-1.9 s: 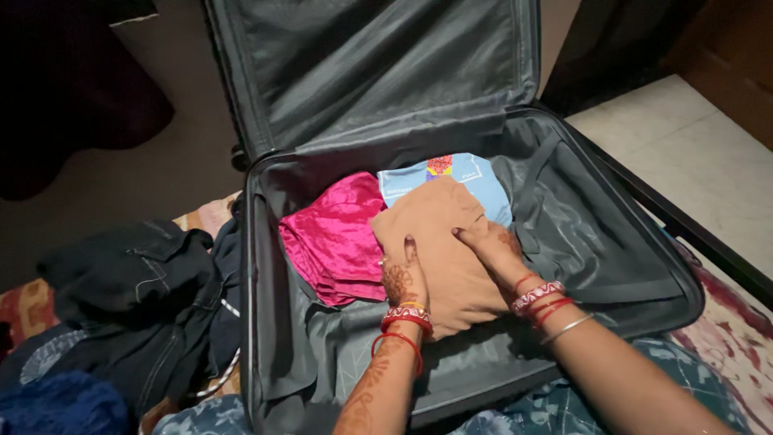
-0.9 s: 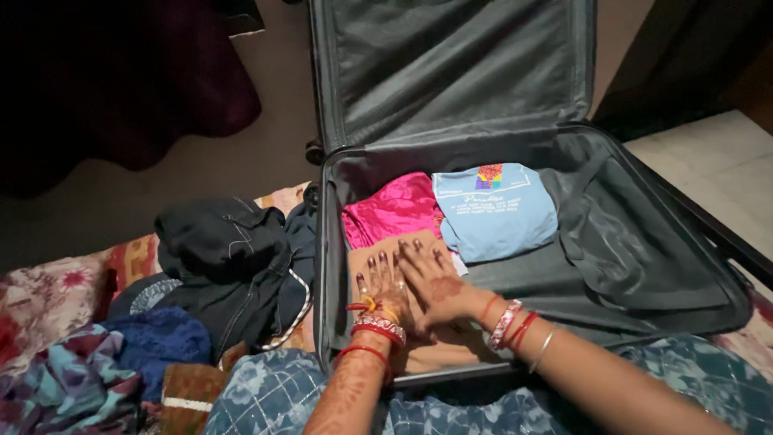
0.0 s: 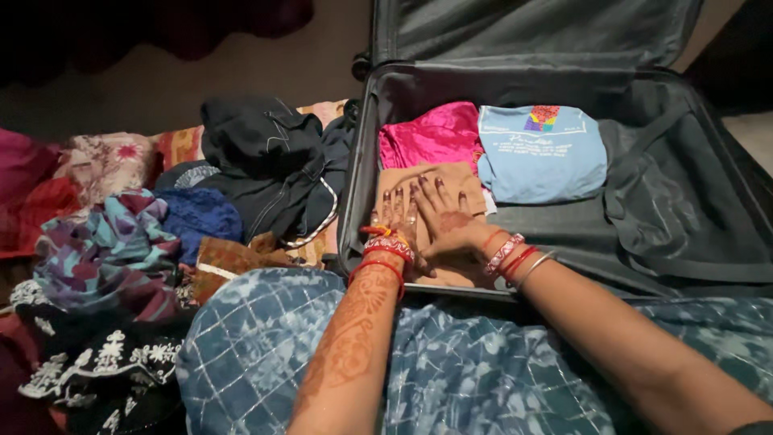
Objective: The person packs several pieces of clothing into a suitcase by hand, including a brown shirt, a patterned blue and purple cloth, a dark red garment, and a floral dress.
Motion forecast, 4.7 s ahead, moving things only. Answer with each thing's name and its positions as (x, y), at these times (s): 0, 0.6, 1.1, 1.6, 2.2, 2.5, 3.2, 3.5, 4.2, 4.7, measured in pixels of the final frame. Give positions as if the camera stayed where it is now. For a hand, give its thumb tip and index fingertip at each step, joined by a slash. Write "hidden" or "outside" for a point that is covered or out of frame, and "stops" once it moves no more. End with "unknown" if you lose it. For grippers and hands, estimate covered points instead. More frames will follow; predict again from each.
folded light brown shirt: (432, 225) (428, 180) (420, 180) (421, 175) (409, 163) (402, 174) (322, 226) stops
blue and purple patterned cloth: (109, 254) (109, 254) (109, 254) (109, 254) (109, 254) (109, 254) (109, 254) (109, 254) (98, 251) (94, 263)
left hand: (426, 235)/(406, 210) (425, 222)/(411, 194) (425, 222)/(413, 191) (421, 196)/(408, 163) (417, 211)/(409, 174) (414, 212)/(408, 174) (414, 194)/(406, 178) (362, 178)/(344, 149) (137, 253)/(38, 234) (103, 265)/(106, 271)
right hand: (424, 259)/(419, 190) (435, 239)/(429, 178) (428, 262)/(428, 187) (425, 232)/(423, 172) (437, 250)/(422, 172) (427, 238)/(417, 166) (413, 199)/(389, 148) (356, 169)/(326, 123) (200, 252)/(149, 214) (184, 255)/(139, 217)

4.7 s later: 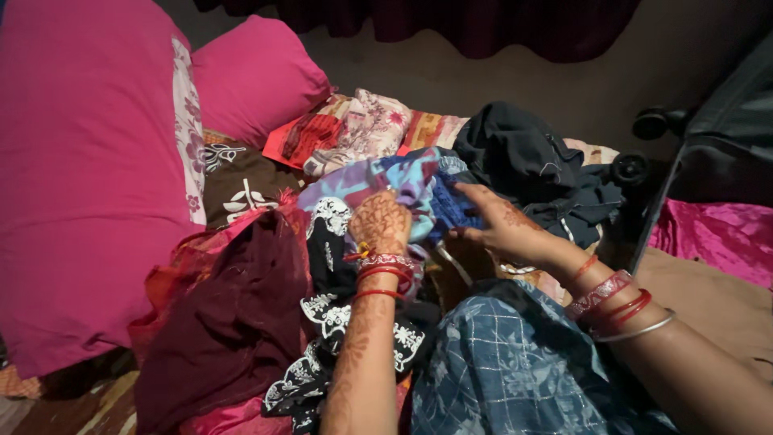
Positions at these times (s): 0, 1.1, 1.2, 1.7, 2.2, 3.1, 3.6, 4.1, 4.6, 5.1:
blue and purple patterned cloth: (374, 193) (504, 205) (509, 199) (720, 221) outside (760, 328) (767, 329) (749, 328) outside outside
left hand: (397, 204)/(392, 208) (464, 163)/(470, 156) (498, 171)/(508, 151) outside outside (734, 367)/(754, 356) (747, 360)/(762, 310) (723, 298)/(740, 285) (694, 306)/(681, 283) outside
right hand: (464, 234)/(453, 187) (624, 144)/(599, 152) (610, 165)/(584, 167) outside outside outside outside outside outside unknown

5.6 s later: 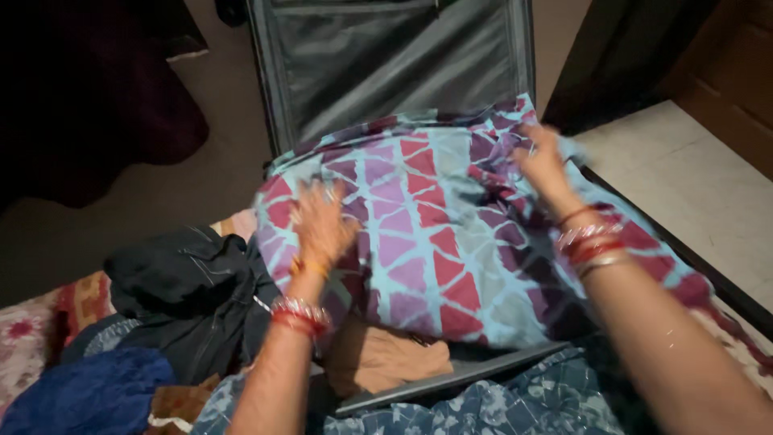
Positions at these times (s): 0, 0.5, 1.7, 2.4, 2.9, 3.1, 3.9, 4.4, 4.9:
blue and purple patterned cloth: (441, 230) (437, 240) (431, 226) (436, 227) (437, 235) (434, 237) (441, 231) (435, 234) (425, 222)
left hand: (354, 224)/(337, 183) (311, 306)/(256, 265) (330, 279)/(306, 245) (316, 285)/(308, 253) (289, 294)/(243, 264) (338, 314)/(312, 256) (347, 324)/(352, 294) (310, 252)/(305, 221) (312, 253)/(312, 225)
right hand: (515, 153)/(523, 130) (568, 264)/(571, 235) (557, 127)/(557, 114) (534, 309)/(527, 304) (560, 282)/(573, 280) (543, 296)/(550, 297) (573, 322)/(582, 320) (565, 316)/(569, 311) (519, 195)/(522, 182)

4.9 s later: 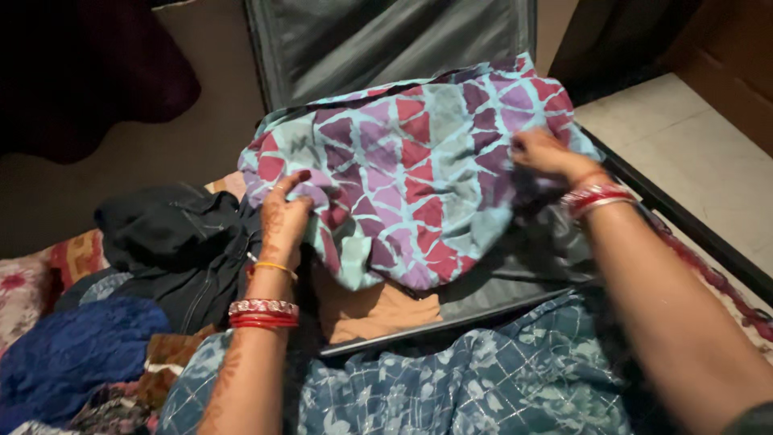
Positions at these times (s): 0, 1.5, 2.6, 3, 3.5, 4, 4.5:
blue and purple patterned cloth: (417, 175) (408, 182) (364, 159) (360, 149) (369, 155) (371, 147) (379, 58)
left hand: (307, 199)/(306, 173) (275, 204)/(283, 199) (320, 179)/(315, 172) (321, 173)/(285, 161) (313, 164)/(293, 128) (345, 159)/(352, 144) (248, 50)/outside
right hand: (509, 152)/(512, 140) (537, 134)/(538, 145) (367, 192)/(355, 190) (362, 251)/(369, 224) (437, 222)/(439, 203) (470, 170)/(466, 182) (509, 25)/outside

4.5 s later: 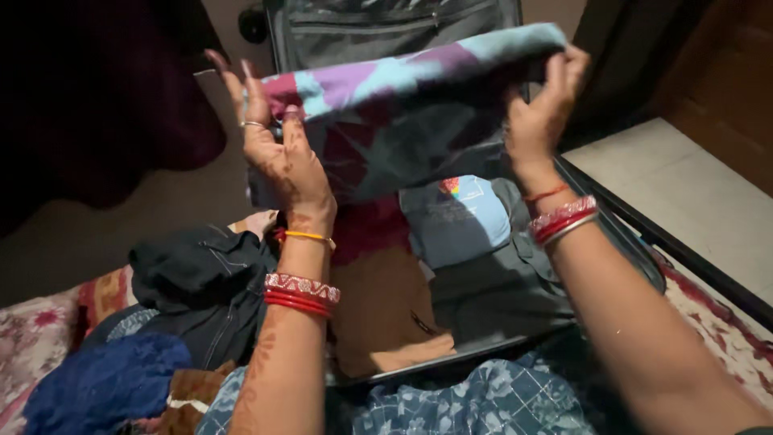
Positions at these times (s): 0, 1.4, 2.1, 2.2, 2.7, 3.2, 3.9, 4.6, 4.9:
blue and purple patterned cloth: (399, 115) (382, 218) (381, 234) (380, 234) (371, 212) (352, 215) (373, 199) (418, 142) (454, 111)
left hand: (294, 112)/(249, 69) (278, 236)/(276, 218) (283, 246)/(276, 226) (280, 248)/(274, 227) (437, 272)/(384, 201) (392, 255)/(400, 220) (321, 194)/(326, 170) (266, 115)/(262, 94) (260, 149)/(261, 132)
right hand: (508, 86)/(536, 53) (488, 182)/(488, 178) (435, 334)/(438, 278) (438, 311)/(435, 277) (439, 211)/(430, 207) (457, 211)/(453, 217) (476, 124)/(461, 125) (574, 40)/(553, 40) (646, 59)/(618, 54)

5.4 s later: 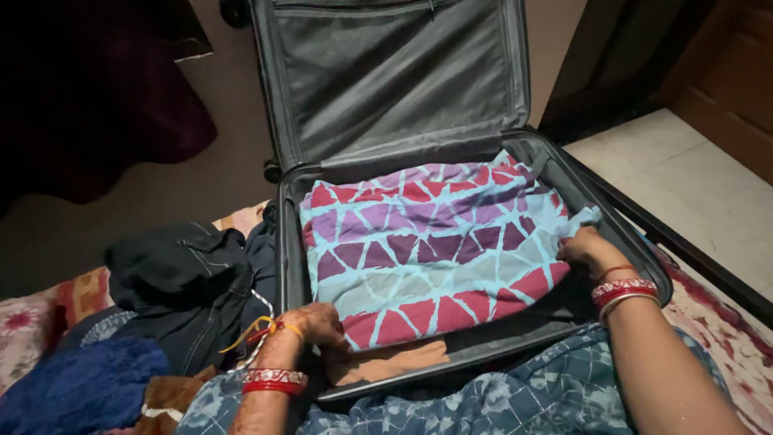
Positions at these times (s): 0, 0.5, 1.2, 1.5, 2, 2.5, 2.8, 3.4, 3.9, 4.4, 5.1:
left hand: (342, 352)/(337, 341) (335, 329)/(324, 297) (336, 327)/(335, 327) (325, 287)/(320, 289) (352, 211)/(325, 194) (336, 206)/(306, 186) (402, 203)/(389, 176) (409, 215)/(394, 190) (408, 212)/(392, 187) (375, 207)/(351, 190) (361, 215)/(343, 199)
right hand: (556, 256)/(565, 249) (532, 227)/(555, 195) (365, 337)/(361, 326) (377, 303)/(363, 295) (480, 198)/(473, 173) (489, 162)/(487, 152) (487, 160)/(480, 153) (519, 149)/(517, 142) (442, 181)/(443, 157) (477, 181)/(488, 165) (482, 186)/(489, 167)

